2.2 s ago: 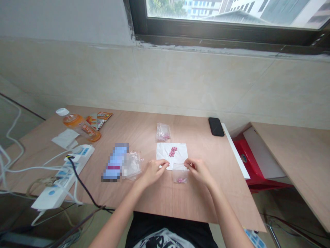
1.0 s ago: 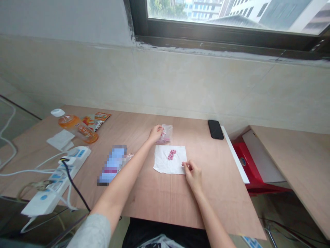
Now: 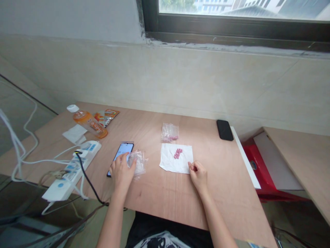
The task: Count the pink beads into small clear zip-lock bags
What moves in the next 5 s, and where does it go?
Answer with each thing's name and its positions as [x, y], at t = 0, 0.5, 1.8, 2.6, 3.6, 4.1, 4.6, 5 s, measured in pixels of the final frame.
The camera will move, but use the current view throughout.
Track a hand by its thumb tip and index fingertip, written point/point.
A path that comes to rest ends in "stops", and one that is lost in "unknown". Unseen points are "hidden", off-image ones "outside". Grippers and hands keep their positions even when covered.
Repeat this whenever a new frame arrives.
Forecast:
small clear zip-lock bag: hidden [149, 158] [164, 155] [169, 159] stops
stack of empty clear zip-lock bags: [137, 164] [147, 160] stops
left hand: [133, 159]/[128, 153] [154, 163]/[154, 154] [169, 157]/[165, 145] [174, 164]/[172, 151] stops
right hand: [190, 164]/[194, 173] [191, 165]/[194, 173] [191, 164]/[191, 170] [185, 152]/[181, 149] [177, 159]/[175, 158] [179, 158]/[179, 158] stops

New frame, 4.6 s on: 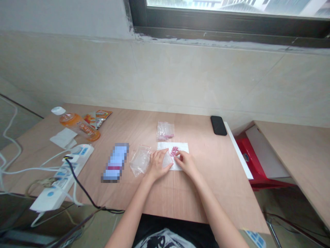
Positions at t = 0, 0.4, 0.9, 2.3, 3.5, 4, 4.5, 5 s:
right hand: [176, 158]/[176, 158] [176, 157]/[174, 157] [174, 155]/[172, 155] [171, 157]/[170, 156] [172, 156]/[171, 157] [173, 156]/[172, 154] [179, 150]/[179, 150] [179, 151]/[179, 151]

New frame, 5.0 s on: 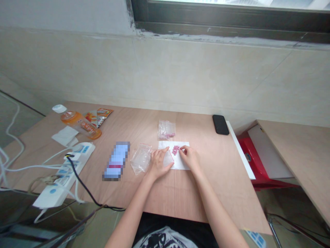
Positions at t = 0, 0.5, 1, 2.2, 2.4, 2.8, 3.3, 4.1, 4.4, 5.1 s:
small clear zip-lock bag: [168, 158] [167, 158] [168, 158] [167, 158] [169, 158] [173, 160] [174, 162] [176, 161] [176, 158] [173, 155]
left hand: [172, 163]/[169, 148] [172, 163]/[169, 148] [172, 163]/[169, 148] [173, 160]/[169, 147] [175, 160]/[168, 144] [175, 158]/[175, 151] [177, 158]/[174, 158] [172, 158]/[173, 155] [170, 157]/[170, 156] [171, 156]/[169, 150]
right hand: [180, 150]/[180, 151] [173, 155]/[172, 155] [179, 148]/[180, 150] [173, 159]/[172, 159] [176, 158]/[174, 157] [182, 156]/[179, 155] [180, 157]/[179, 160] [183, 155]/[182, 157] [185, 153]/[185, 155] [177, 158]/[177, 150]

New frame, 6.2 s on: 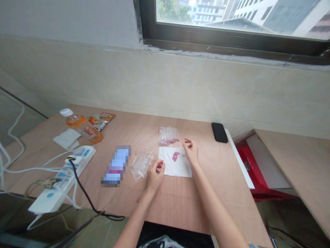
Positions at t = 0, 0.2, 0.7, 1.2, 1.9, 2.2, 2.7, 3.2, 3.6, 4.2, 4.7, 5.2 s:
small clear zip-lock bag: hidden hidden hidden [148, 155] [167, 161] [168, 162] [169, 165] stops
left hand: [164, 164]/[164, 162] [166, 165]/[166, 164] [150, 155]/[144, 147] [152, 153]/[143, 145] [170, 163]/[168, 152] [171, 165]/[167, 154] [173, 169]/[171, 156] stops
right hand: [184, 143]/[185, 139] [185, 158]/[185, 156] [183, 162]/[180, 161] [182, 162]/[179, 160] [178, 164]/[177, 163] [178, 164]/[177, 164] [176, 162]/[175, 162] [178, 158]/[177, 158] [178, 162]/[177, 160] [176, 162]/[174, 161] [177, 162]/[173, 159] [177, 164]/[175, 163]

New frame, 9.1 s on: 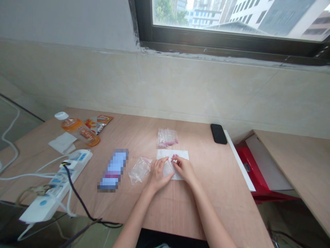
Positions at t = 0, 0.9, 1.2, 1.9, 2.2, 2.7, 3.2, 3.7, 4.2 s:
right hand: [174, 162]/[171, 160] [173, 165]/[171, 164] [172, 164]/[171, 164] [175, 163]/[174, 163] [175, 163]/[173, 163] [172, 166]/[170, 166] [177, 159]/[178, 161] stops

